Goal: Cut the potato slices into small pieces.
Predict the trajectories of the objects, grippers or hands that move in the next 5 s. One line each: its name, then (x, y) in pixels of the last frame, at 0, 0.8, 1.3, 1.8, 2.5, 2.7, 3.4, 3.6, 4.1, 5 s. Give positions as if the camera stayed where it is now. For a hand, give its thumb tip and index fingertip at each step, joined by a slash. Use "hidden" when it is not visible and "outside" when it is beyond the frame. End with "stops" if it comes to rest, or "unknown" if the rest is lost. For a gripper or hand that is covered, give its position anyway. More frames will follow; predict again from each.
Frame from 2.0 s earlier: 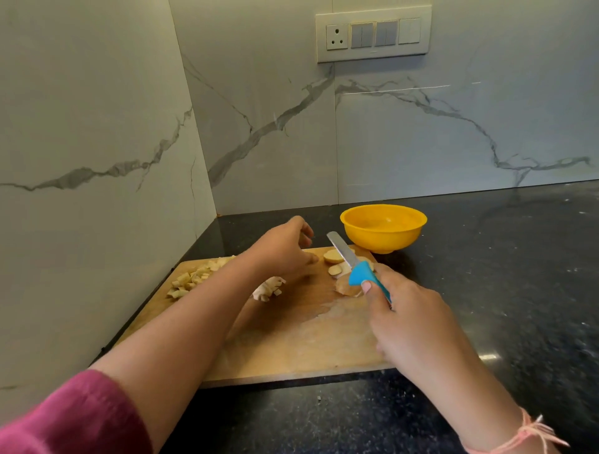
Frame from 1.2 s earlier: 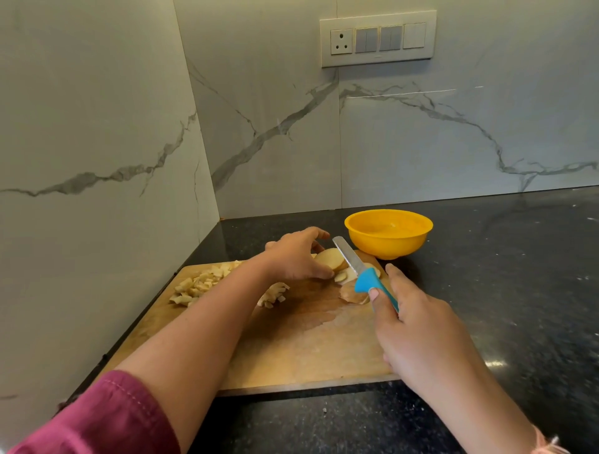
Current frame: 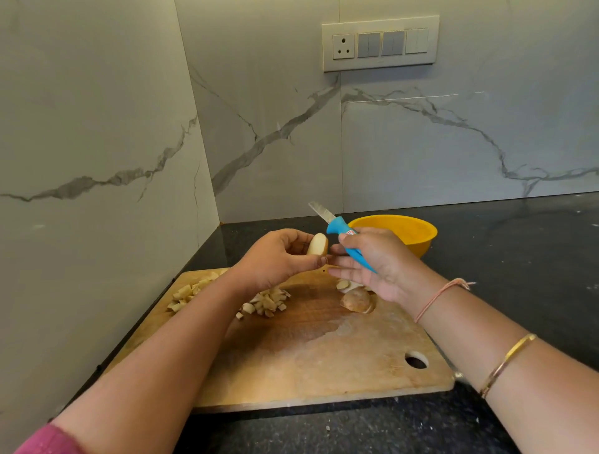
knife with blue handle: (339, 227) (335, 225) (335, 228) (343, 230) (329, 228) (313, 235) (298, 252) (298, 252) (298, 244) (297, 253)
thick round potato slice: (317, 246) (321, 249) (317, 249) (306, 255) (307, 284) stops
small thin potato slice: hidden (333, 258) (330, 258) (339, 262) (345, 277) stops
small heap of diced potato: (267, 302) (267, 302) (267, 302) (267, 302) (267, 302) (267, 302) (267, 293) (262, 299) (258, 303) (253, 309)
left hand: (325, 258)/(320, 240) (329, 266)/(324, 239) (327, 263)/(317, 239) (320, 264)/(303, 240) (308, 294)/(304, 266) (292, 291)/(293, 280) (291, 297)/(287, 288) (277, 291)/(272, 285) (293, 279)/(281, 280) (265, 272)/(260, 270)
right hand: (335, 239)/(335, 232) (327, 249)/(336, 217) (327, 254)/(338, 222) (346, 257)/(351, 214) (337, 247)/(336, 214) (318, 251)/(316, 217) (299, 261)/(303, 219) (299, 261)/(304, 219) (302, 255)/(312, 214) (298, 260)/(310, 214)

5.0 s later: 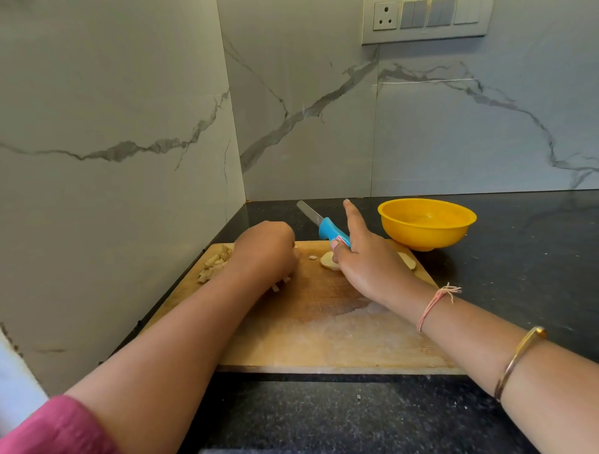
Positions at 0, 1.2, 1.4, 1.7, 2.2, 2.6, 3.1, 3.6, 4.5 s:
knife with blue handle: (328, 229) (353, 205) (352, 208) (351, 209) (362, 243) (365, 266) (353, 268) (374, 299) (348, 272)
small heap of diced potato: (281, 282) (242, 262) (235, 258) stops
left hand: (293, 248)/(288, 246) (327, 250)/(325, 229) (337, 260)/(338, 219) (342, 261)/(332, 223) (336, 262)/(320, 222) (332, 262)/(317, 222) (334, 260)/(318, 223) (332, 260)/(317, 227) (330, 261)/(317, 229)
right hand: (329, 237)/(343, 191) (359, 209)/(368, 172) (357, 213)/(368, 174) (358, 217)/(367, 177) (360, 247)/(358, 242) (366, 269)/(361, 251) (354, 274)/(348, 261) (371, 309)/(364, 292) (354, 280)/(346, 263)

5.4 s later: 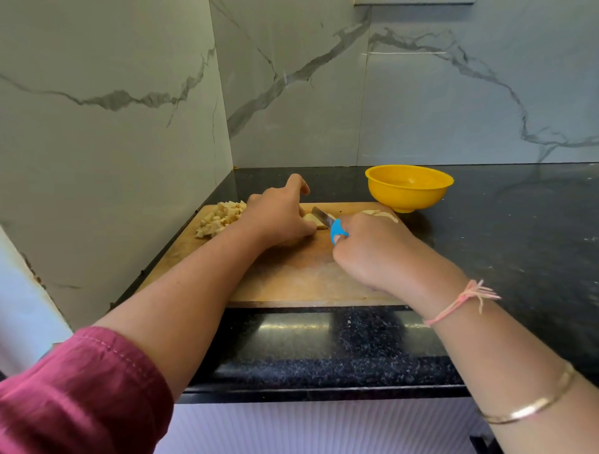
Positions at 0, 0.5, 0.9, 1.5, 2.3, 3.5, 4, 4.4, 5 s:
knife with blue handle: (338, 229) (344, 237) (353, 231) (330, 226) (333, 230) (375, 212) (357, 234) (357, 230) (347, 229)
left hand: (317, 221)/(308, 191) (317, 221)/(309, 193) (315, 225)/(308, 196) (315, 222)/(308, 194) (306, 220)/(301, 192) (297, 223)/(339, 209) (311, 221)/(326, 211) (315, 224)/(319, 203) (321, 221)/(320, 203)
right hand: (338, 234)/(333, 225) (348, 244)/(337, 230) (354, 241)/(344, 229) (337, 237)/(330, 223) (334, 236)/(327, 223) (378, 217)/(367, 201) (355, 233)/(353, 225) (352, 232)/(353, 221) (343, 234)/(343, 218)

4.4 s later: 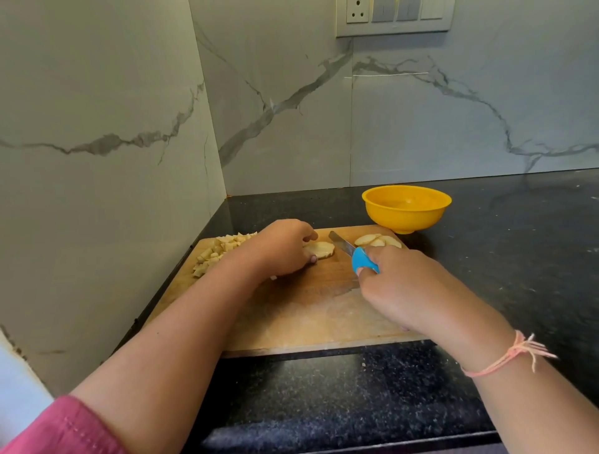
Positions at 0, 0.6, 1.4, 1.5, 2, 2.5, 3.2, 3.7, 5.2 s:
knife with blue handle: (360, 259) (349, 259) (356, 254) (354, 257) (345, 249) (367, 268) (347, 263) (359, 256) (330, 260)
left hand: (315, 253)/(318, 231) (321, 250)/(318, 230) (321, 250)/(311, 234) (322, 250)/(311, 239) (318, 252)/(314, 258) (322, 249)/(311, 263) (323, 249)/(316, 252) (318, 252)/(313, 258) (304, 253)/(299, 225)
right hand: (356, 262)/(354, 249) (347, 266)/(344, 247) (357, 258)/(352, 245) (354, 258)/(350, 250) (356, 261)/(349, 251) (372, 273)/(364, 260) (351, 269)/(344, 244) (367, 263)/(358, 255) (336, 271)/(332, 261)

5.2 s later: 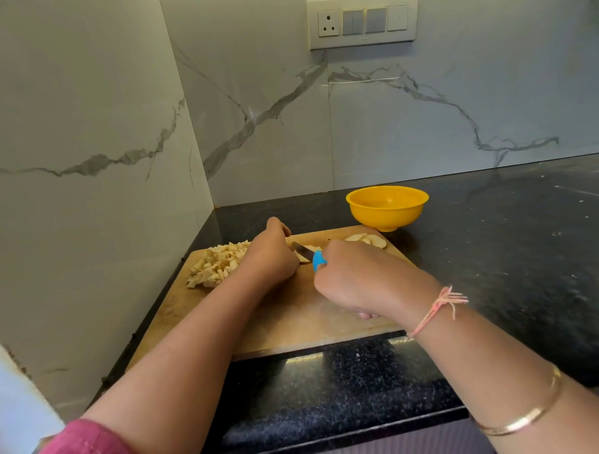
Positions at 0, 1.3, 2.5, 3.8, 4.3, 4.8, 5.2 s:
knife with blue handle: (319, 260) (351, 248) (357, 247) (386, 233) (385, 235) (357, 255) (342, 259)
small thin potato slice: (356, 238) (356, 238) (356, 238) (356, 238) (352, 237) (312, 253) (311, 254)
left hand: (294, 256)/(288, 230) (315, 249)/(320, 231) (326, 250)/(324, 249) (301, 229)/(294, 238) (350, 239)/(352, 220) (309, 256)/(306, 232) (304, 253)/(304, 227)
right hand: (326, 270)/(321, 262) (352, 247)/(346, 228) (358, 244)/(354, 229) (393, 233)/(377, 224) (392, 234)/(376, 224) (358, 254)/(351, 244) (338, 260)/(336, 250)

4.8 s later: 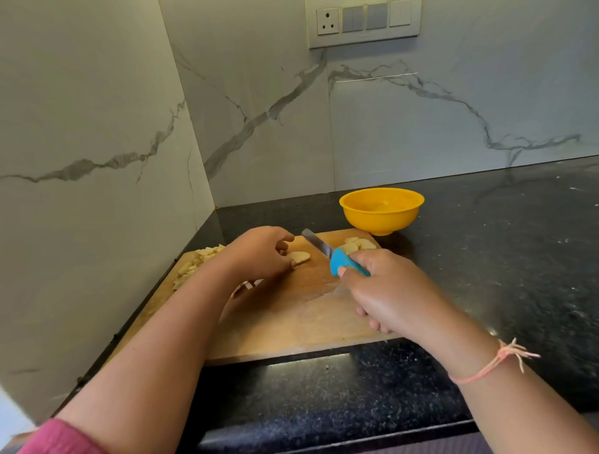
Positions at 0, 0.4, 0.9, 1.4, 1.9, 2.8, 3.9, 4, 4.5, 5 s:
knife with blue handle: (340, 261) (323, 265) (327, 273) (326, 257) (326, 269) (313, 269) (341, 263) (340, 263) (332, 269) (335, 263)
left hand: (297, 260)/(296, 235) (291, 257)/(294, 230) (290, 257)/(290, 234) (295, 257)/(293, 233) (302, 255)/(296, 234) (289, 256)/(287, 231) (298, 252)/(289, 230) (298, 253)/(292, 231) (285, 252)/(290, 235) (295, 245)/(292, 231)
right hand: (339, 260)/(335, 250) (317, 266)/(319, 255) (324, 275)/(326, 273) (324, 259)/(321, 247) (318, 275)/(321, 259) (310, 270)/(311, 272) (343, 261)/(341, 257) (340, 258)/(339, 252) (332, 266)/(330, 252) (338, 262)/(335, 253)

